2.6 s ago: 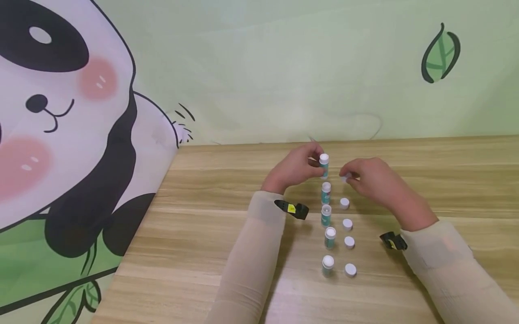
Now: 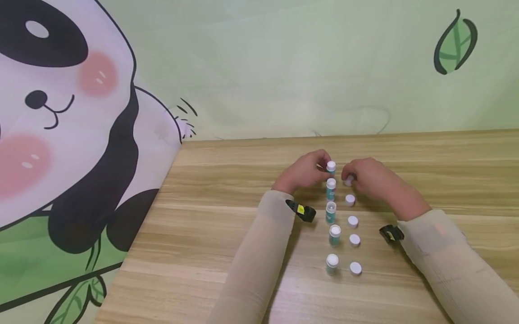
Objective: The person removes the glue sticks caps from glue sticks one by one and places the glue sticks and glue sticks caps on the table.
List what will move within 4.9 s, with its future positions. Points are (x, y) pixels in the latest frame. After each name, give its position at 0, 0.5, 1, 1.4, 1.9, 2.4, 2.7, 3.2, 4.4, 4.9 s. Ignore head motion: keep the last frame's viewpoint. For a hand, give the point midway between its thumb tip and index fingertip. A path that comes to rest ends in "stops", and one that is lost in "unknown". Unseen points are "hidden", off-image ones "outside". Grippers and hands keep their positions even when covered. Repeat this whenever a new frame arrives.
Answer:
left hand: (323, 171) (324, 171) (324, 171) (325, 169) (327, 162) (333, 158) (340, 158) (344, 157) (354, 154) (360, 153)
right hand: (338, 179) (338, 180) (337, 179) (341, 175) (351, 172) (358, 173) (369, 174) (379, 174) (416, 169) (437, 171)

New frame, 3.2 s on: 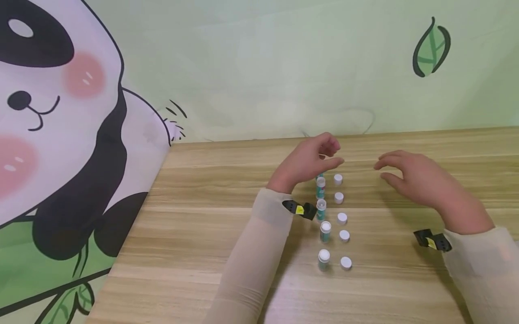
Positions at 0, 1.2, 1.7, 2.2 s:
left hand: (332, 156) (341, 153) (348, 152) unknown
right hand: (366, 172) (399, 166) (418, 167) unknown

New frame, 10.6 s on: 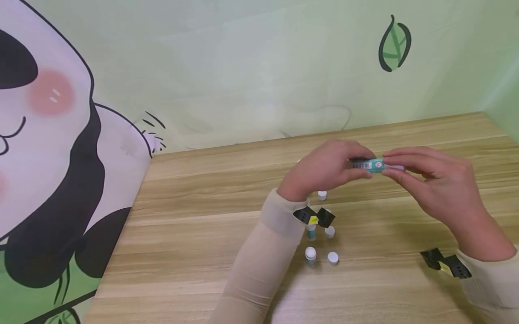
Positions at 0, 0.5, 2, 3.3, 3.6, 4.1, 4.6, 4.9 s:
teal and white glue stick: (367, 166) (367, 166) (356, 169) (350, 180) (347, 175) (342, 169) (331, 159) (320, 152)
white glue stick cap: (395, 167) (396, 167) (381, 167) (376, 178) (387, 171) (392, 165) (373, 163) (357, 160)
left hand: (362, 168) (361, 169) (349, 172) (341, 184) (334, 180) (328, 175) (319, 167) (313, 160)
right hand: (371, 166) (372, 167) (364, 169) (362, 180) (371, 176) (374, 169) (359, 165) (347, 163)

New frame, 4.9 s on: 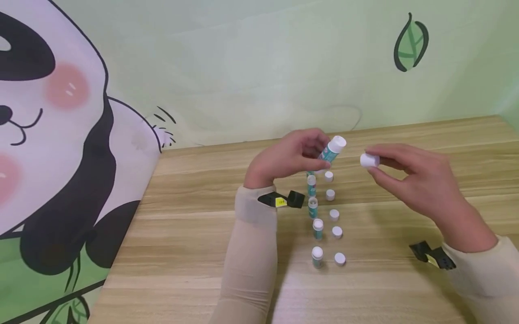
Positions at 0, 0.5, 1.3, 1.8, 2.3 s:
teal and white glue stick: (331, 151) (319, 139) (310, 135) (304, 133) (301, 134)
white glue stick cap: (369, 160) (348, 149) (336, 146) (333, 143) (330, 144)
left hand: (323, 159) (312, 148) (304, 142) (299, 139) (297, 140)
right hand: (358, 163) (338, 154) (327, 150) (322, 146) (319, 148)

